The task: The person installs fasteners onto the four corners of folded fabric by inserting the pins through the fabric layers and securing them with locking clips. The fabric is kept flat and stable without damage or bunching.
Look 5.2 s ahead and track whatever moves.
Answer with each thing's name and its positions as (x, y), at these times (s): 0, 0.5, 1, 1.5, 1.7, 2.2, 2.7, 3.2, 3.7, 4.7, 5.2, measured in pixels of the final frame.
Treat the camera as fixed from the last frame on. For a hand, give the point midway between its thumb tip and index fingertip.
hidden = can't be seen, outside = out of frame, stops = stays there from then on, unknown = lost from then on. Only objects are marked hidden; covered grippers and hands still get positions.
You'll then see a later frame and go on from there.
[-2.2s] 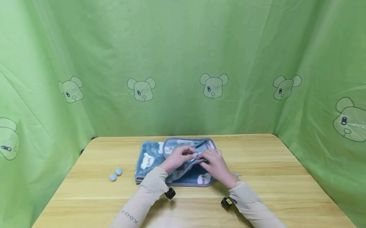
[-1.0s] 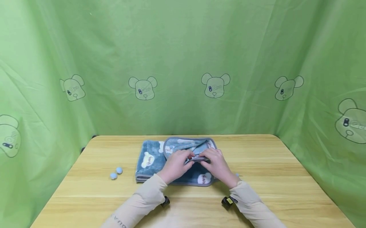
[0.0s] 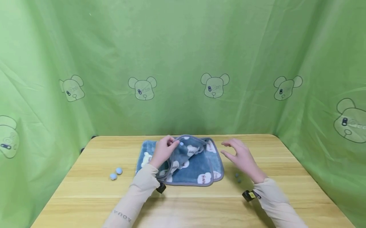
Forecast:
small blue fastener pin: (181, 144) (172, 149) stops
small blue fastener pin: (237, 175) (237, 175) (237, 176) (237, 176) (237, 176) (236, 176) (237, 176) (225, 163) (198, 166) (192, 159) (193, 158)
left hand: (186, 143) (175, 148) (180, 143) (208, 171) (209, 180) (208, 183) (208, 179) (201, 160) (197, 153) stops
right hand: (230, 147) (242, 164) (245, 174) (245, 175) (245, 175) (244, 174) (244, 174) (232, 163) (207, 165) (203, 159) (204, 149)

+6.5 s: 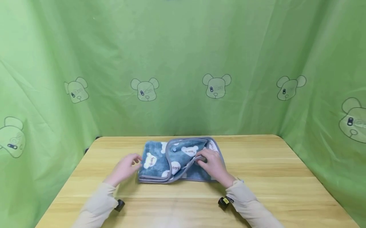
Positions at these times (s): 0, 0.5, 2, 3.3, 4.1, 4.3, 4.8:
round light-blue locking cap: (122, 170) (122, 170) (162, 147) (193, 150) (193, 151) stops
left hand: (152, 162) (134, 169) (174, 147) (203, 149) stops

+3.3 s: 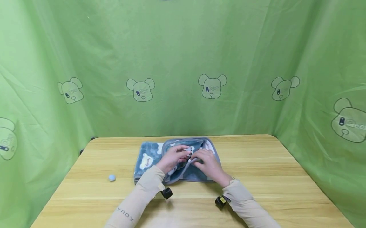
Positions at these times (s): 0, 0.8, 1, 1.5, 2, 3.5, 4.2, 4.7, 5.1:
left hand: (199, 149) (200, 150) (200, 151) (201, 151) (199, 157) (176, 148) (177, 149) (195, 152) (209, 173)
right hand: (200, 160) (200, 159) (200, 159) (202, 157) (203, 157) (239, 151) (243, 178) (244, 180) (244, 182)

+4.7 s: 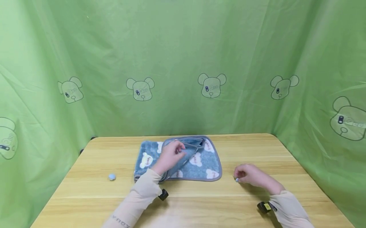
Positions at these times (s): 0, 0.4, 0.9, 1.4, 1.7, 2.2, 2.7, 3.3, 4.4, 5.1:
small blue fastener pin: (237, 180) (237, 181) (237, 181) (233, 177) (224, 171) (207, 168) (201, 165) (199, 161) (198, 162) (200, 156)
left hand: (194, 151) (208, 172) (208, 179) (209, 175) (208, 164) (206, 155) (205, 154) (205, 154) (202, 151) (206, 154)
right hand: (244, 179) (244, 180) (243, 180) (239, 176) (231, 169) (215, 167) (209, 164) (207, 160) (206, 161) (209, 154)

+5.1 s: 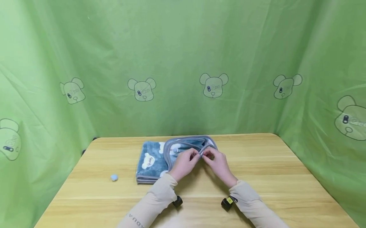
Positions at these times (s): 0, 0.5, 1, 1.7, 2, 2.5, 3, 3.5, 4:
round light-blue locking cap: (114, 177) (114, 177) (114, 177) (114, 177) (114, 177) (114, 177) (114, 176) (116, 176) (134, 154)
left hand: (208, 155) (209, 156) (209, 157) (207, 158) (186, 157) (137, 165) (128, 174) (131, 174) (148, 152)

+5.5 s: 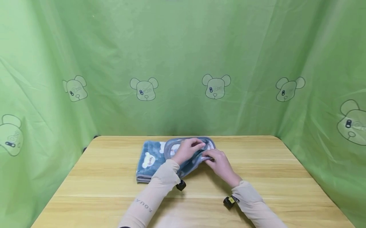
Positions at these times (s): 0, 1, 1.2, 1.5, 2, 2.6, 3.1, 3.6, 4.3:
round light-blue locking cap: (202, 147) (202, 149) (202, 150) (203, 151) (203, 153) (208, 160) (209, 172) (209, 172) hidden
left hand: (213, 144) (213, 146) (213, 146) (213, 147) (212, 147) (193, 138) (174, 135) (155, 136) (154, 149)
right hand: (212, 157) (212, 156) (212, 156) (212, 156) (212, 156) (216, 163) (221, 175) (221, 170) (185, 134)

